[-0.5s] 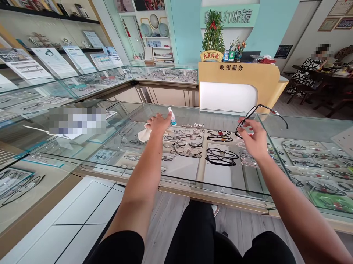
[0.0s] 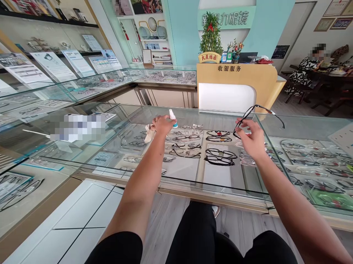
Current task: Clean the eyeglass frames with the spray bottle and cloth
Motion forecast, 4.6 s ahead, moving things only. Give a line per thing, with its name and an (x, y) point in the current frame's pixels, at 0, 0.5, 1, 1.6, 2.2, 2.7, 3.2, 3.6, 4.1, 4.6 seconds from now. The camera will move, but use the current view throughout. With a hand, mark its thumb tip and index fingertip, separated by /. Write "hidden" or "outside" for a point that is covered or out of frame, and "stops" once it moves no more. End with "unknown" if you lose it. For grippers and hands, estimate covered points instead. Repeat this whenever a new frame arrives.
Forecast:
black round eyeglasses: (243, 120) (242, 118) (228, 124) (218, 131) (224, 125) (233, 121) stops
cream cleaning cloth: (149, 134) (149, 134) (149, 134) (149, 134) (149, 134) (149, 134) (149, 134) (149, 134) (154, 119) (159, 103)
small white spray bottle: (173, 119) (187, 107) (198, 120) (208, 127) (187, 116) (175, 109) (172, 117) stops
left hand: (177, 121)/(172, 120) (189, 110)/(190, 105) (189, 102)/(199, 122) (210, 122)/(209, 131) (216, 129)/(210, 137) (181, 111)/(180, 110) (176, 120)/(174, 119) (175, 124)/(172, 117) (157, 126)/(150, 119) (151, 96)/(150, 96)
right hand: (236, 128)/(235, 123) (236, 127)/(232, 121) (227, 133)/(221, 131) (217, 139)/(208, 135) (224, 132)/(216, 131) (231, 128)/(223, 129) (232, 128)/(226, 130) (233, 128)/(227, 131) (234, 129)/(228, 130) (232, 126)/(226, 128)

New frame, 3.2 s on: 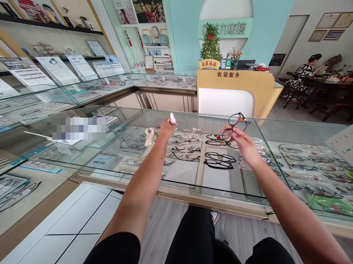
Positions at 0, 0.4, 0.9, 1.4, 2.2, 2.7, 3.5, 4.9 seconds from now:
black round eyeglasses: (232, 127) (232, 127) (233, 127) (232, 126) (239, 122) (249, 117) (244, 119) (245, 119)
cream cleaning cloth: (149, 136) (149, 136) (155, 122) (161, 108) (217, 138) (226, 140) (227, 145) (226, 142)
left hand: (176, 124)/(175, 123) (176, 128)/(172, 121) (158, 129)/(151, 122) (153, 101)/(152, 100) (213, 132)/(205, 133) (214, 135)/(208, 139) (218, 137)/(221, 136) (211, 135)/(206, 136)
right hand: (231, 132)/(225, 134) (231, 132)/(226, 135) (233, 133)/(227, 134) (231, 130)/(225, 132) (245, 126)/(233, 122) (254, 120)/(243, 117) (248, 123)/(236, 119) (250, 123)/(237, 119)

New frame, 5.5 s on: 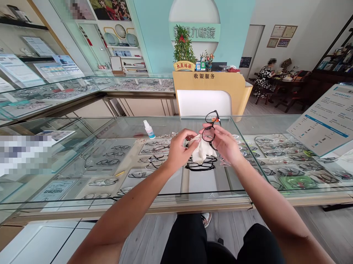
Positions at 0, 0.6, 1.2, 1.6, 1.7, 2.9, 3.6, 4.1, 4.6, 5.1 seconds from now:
black round eyeglasses: (211, 125) (211, 125) (199, 136) (197, 137) (197, 137) (195, 140) (195, 142) stops
cream cleaning cloth: (202, 150) (193, 147) (186, 139) (185, 136) (185, 135) (194, 134) (199, 137) (195, 137) stops
left hand: (198, 138)/(197, 139) (192, 129)/(190, 135) (190, 127)/(181, 134) (184, 122)/(175, 132) (182, 122)/(175, 131) (192, 130)/(187, 129) (193, 132)/(191, 143) (197, 139)/(197, 138) (200, 139)/(197, 141) (201, 142)/(194, 145)
right hand: (214, 130)/(207, 129) (213, 129)/(204, 127) (202, 142)/(192, 142) (198, 143)/(190, 144) (197, 143)/(189, 144) (192, 147)/(188, 150) (196, 149)/(190, 155) (199, 146)/(194, 154) (201, 147)/(197, 156) (199, 150)/(198, 160)

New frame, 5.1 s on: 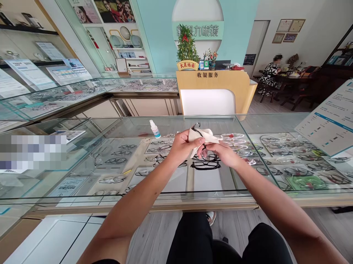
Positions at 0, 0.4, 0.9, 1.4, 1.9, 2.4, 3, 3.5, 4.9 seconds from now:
black round eyeglasses: (202, 142) (201, 126) (206, 133) (204, 134) (207, 132) (206, 133) (207, 128) (211, 124) (210, 125)
cream cleaning cloth: (202, 138) (202, 120) (203, 130) (202, 130) (203, 130) (202, 131) (199, 127) (205, 141) (208, 139)
left hand: (207, 141)/(200, 144) (197, 111)/(199, 123) (207, 133)/(205, 128) (201, 124)/(199, 131) (206, 132)/(204, 128) (208, 132)/(203, 131) (193, 118)/(198, 123) (207, 129)/(209, 138) (216, 139)/(211, 135)
right hand: (205, 148)/(204, 159) (203, 129)/(199, 139) (208, 132)/(204, 142) (204, 135)/(202, 146) (209, 131)/(206, 142) (206, 133)/(204, 143) (210, 127)/(202, 135) (214, 124)/(203, 128) (211, 125)/(199, 126)

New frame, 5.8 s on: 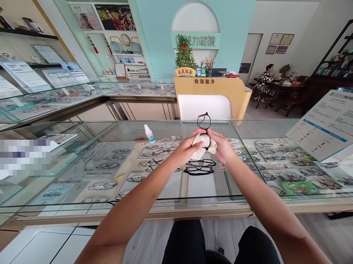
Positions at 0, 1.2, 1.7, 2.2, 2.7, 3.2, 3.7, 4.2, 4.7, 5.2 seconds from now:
black round eyeglasses: (205, 131) (204, 131) (205, 131) (204, 131) (220, 121) (211, 127) (207, 135) (204, 130) (197, 124) (200, 122)
cream cleaning cloth: (203, 147) (204, 147) (204, 146) (202, 146) (191, 138) (181, 140) (186, 138) (182, 138) (176, 136) (177, 136)
left hand: (207, 142)/(206, 144) (205, 138)/(203, 146) (212, 144)/(206, 144) (200, 134)/(198, 147) (185, 125)/(190, 130) (182, 122)/(177, 136) (203, 140)/(196, 122) (200, 136)/(189, 122) (193, 130)/(177, 119) (193, 131)/(178, 118)
right hand: (207, 129)/(195, 132) (206, 129)/(196, 132) (206, 129)/(197, 133) (204, 130)/(195, 133) (224, 117)/(215, 121) (214, 125)/(208, 136) (208, 133)/(209, 147) (213, 127)/(208, 123) (204, 135)/(211, 119) (207, 131)/(218, 117)

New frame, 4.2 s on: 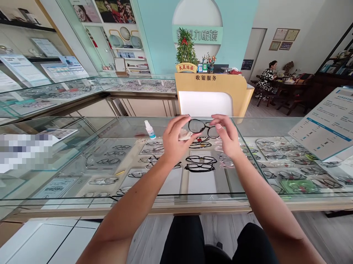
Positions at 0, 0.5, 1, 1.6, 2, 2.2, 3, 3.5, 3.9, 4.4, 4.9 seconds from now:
black round eyeglasses: (206, 127) (199, 120) (202, 118) stops
left hand: (201, 133)/(191, 118) (195, 127)/(179, 115) (195, 127)/(180, 114) (194, 129)/(179, 114) (194, 130)/(179, 114) (194, 129)/(178, 112) (194, 128)/(180, 114) stops
right hand: (216, 124)/(210, 120) (206, 132)/(214, 116) (210, 128)/(221, 114) (210, 131)/(223, 113) (210, 131)/(224, 114) (211, 131)/(224, 113) (212, 130)/(222, 112) stops

